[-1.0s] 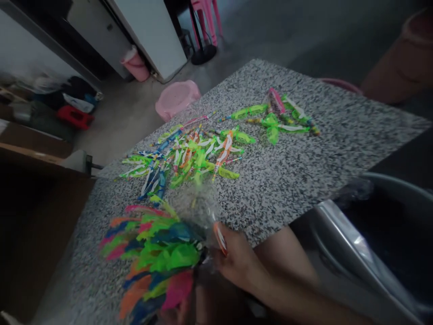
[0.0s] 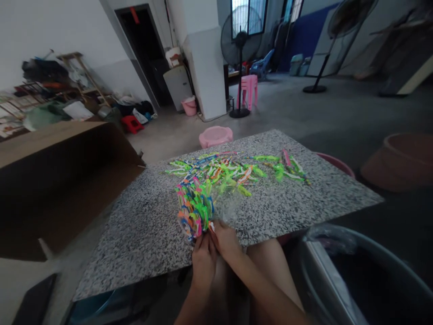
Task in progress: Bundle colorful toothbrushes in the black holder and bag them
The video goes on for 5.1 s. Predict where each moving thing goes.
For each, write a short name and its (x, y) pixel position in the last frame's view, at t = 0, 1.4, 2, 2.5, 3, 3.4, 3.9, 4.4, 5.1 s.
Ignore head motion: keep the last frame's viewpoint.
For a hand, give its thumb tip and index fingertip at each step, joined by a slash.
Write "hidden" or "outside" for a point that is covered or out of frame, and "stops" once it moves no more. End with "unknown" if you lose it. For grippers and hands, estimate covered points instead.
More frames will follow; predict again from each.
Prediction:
orange and white toothbrush: (212, 227) (213, 234) (215, 232) (227, 249) (240, 254) (232, 224) (233, 217) (230, 209) (222, 217)
left hand: (210, 241)/(213, 233) (209, 248)/(210, 238) (209, 247)/(211, 237) (213, 260)/(210, 246) (218, 258)/(220, 252) (191, 243)/(187, 239) (209, 238)/(180, 220) (212, 232)/(188, 222) (210, 232)/(189, 222)
right hand: (212, 228)/(211, 230) (210, 233)/(212, 233) (211, 230)/(212, 230) (229, 248)/(225, 250) (224, 263)/(225, 250) (216, 224)/(220, 220) (219, 219)/(217, 225) (222, 218)/(222, 216) (216, 227)/(217, 216)

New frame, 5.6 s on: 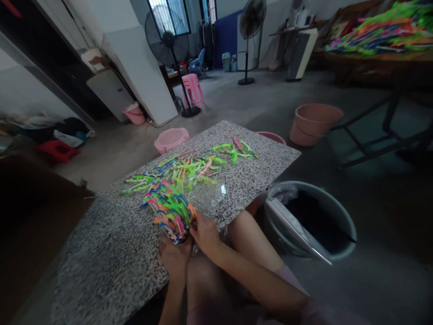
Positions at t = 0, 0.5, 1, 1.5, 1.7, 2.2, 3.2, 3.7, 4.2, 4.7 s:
black holder filled with colorful toothbrushes: (171, 214) (171, 214) (172, 215) (174, 215) (174, 214) (180, 219) (175, 217) (177, 214) (177, 217) (161, 236)
orange and white toothbrush: (193, 214) (189, 212) (190, 218) (196, 205) (196, 204) hidden hidden hidden hidden hidden
clear plastic bag: (208, 197) (208, 197) (208, 197) (208, 197) (208, 197) (193, 225) (186, 220) (187, 214) (186, 217) (177, 229)
right hand: (194, 225)/(191, 216) (194, 227)/(190, 216) (193, 225)/(190, 223) (200, 227)/(193, 214) (198, 228)/(192, 215) (208, 224)/(207, 215) (197, 203)/(198, 204) (189, 200)/(193, 201) (191, 198)/(192, 199) (172, 194)/(180, 197)

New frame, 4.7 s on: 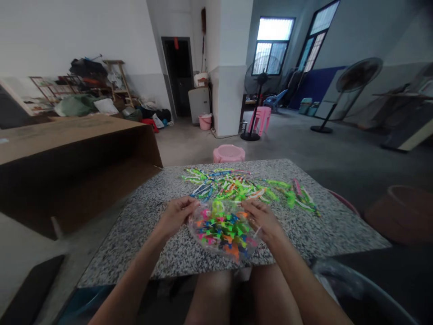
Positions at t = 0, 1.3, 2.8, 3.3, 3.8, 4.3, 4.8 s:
black perforated holder: hidden hidden hidden hidden (349, 297) (229, 234) (234, 242)
green and white toothbrush: hidden hidden hidden hidden hidden (251, 205) (251, 219)

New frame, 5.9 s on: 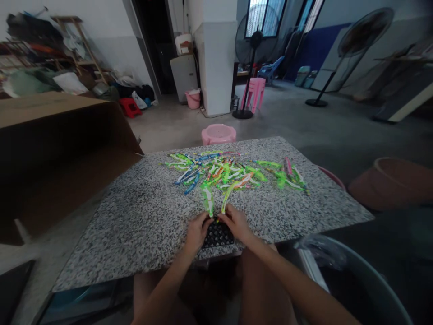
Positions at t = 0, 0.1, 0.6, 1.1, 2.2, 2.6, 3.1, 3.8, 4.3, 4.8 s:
green and white toothbrush: (226, 200) (223, 201) (219, 203) (212, 202) (212, 202) (212, 202) hidden hidden hidden hidden
orange and white toothbrush: (243, 181) (243, 181) (243, 181) (240, 180) (234, 201) (217, 208) (217, 204) (218, 203) stops
green and white toothbrush: hidden hidden hidden (204, 176) (184, 199) (173, 218) (206, 208) (210, 204) stops
left hand: (212, 219)/(214, 219) (212, 219)/(215, 218) (212, 220)/(214, 218) (201, 189)/(204, 183) (186, 212)/(186, 208) (186, 226)/(182, 221) (214, 223)/(213, 222) (213, 223)/(213, 221) (214, 222)/(213, 222) (192, 180)/(196, 177)
right hand: (220, 213)/(224, 216) (217, 216)/(221, 217) (216, 217)/(220, 213) (227, 192)/(229, 185) (221, 219)/(224, 221) (218, 222)/(219, 219) (220, 223)/(218, 220) (222, 224)/(218, 219) (221, 224)/(217, 217) (227, 163)/(223, 162)

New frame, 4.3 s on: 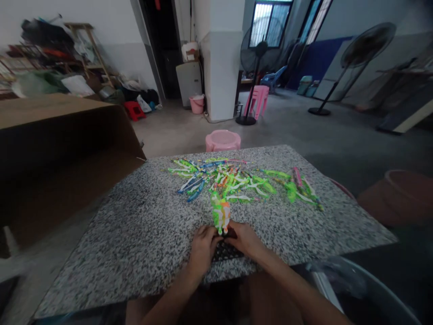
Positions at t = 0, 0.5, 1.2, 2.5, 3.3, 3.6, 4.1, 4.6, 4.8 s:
blue and white toothbrush: (188, 184) (188, 185) (172, 211) (208, 227) (220, 222) stops
pink and white toothbrush: (236, 162) (236, 162) (239, 161) (237, 224) (228, 222) (229, 218) stops
green and white toothbrush: hidden hidden hidden hidden hidden hidden (231, 175) (183, 227) (211, 230)
green and white toothbrush: hidden hidden hidden hidden hidden hidden (273, 174) (253, 220) (245, 226)
left hand: (219, 239)/(218, 239) (196, 190)/(200, 186) (175, 221)/(170, 217) (218, 243)/(217, 240) (218, 239)/(219, 234) (200, 224)/(201, 219) (231, 182)/(235, 185) (195, 241)/(195, 241) (219, 248)/(219, 248)
right hand: (227, 242)/(223, 234) (233, 173)/(229, 171) (251, 166)/(248, 163) (228, 241)/(228, 237) (226, 241)/(225, 234) (257, 204)/(256, 201) (265, 179)/(258, 181) (249, 239)/(248, 235) (231, 244)/(234, 242)

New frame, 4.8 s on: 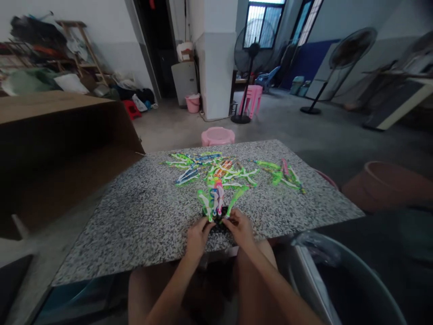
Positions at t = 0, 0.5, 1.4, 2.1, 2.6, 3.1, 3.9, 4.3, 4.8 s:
green and white toothbrush: (235, 200) (225, 203) (213, 206) (216, 209) (216, 209) (216, 209) (216, 209) (216, 209) hidden
pink and white toothbrush: (285, 168) (285, 168) (285, 168) (287, 165) (253, 187) (221, 203) (118, 232) (208, 217) (206, 213)
blue and white toothbrush: (187, 177) (187, 177) (187, 177) (184, 175) (166, 193) (154, 211) (153, 207) (239, 208) (217, 211)
green and white toothbrush: hidden hidden hidden hidden (182, 193) (170, 209) (168, 216) stops
left hand: (214, 223)/(213, 224) (215, 224)/(215, 223) (211, 231)/(205, 226) (179, 186)/(181, 182) (178, 196)/(176, 192) (179, 220)/(179, 214) (150, 250)/(151, 245) (212, 236)/(212, 232) (210, 234)/(211, 228)
right hand: (223, 219)/(226, 218) (220, 221)/(222, 219) (257, 219)/(256, 208) (283, 180)/(287, 182) (247, 206)/(248, 208) (218, 230)/(217, 224) (172, 227)/(173, 223) (224, 229)/(227, 232) (220, 233)/(218, 230)

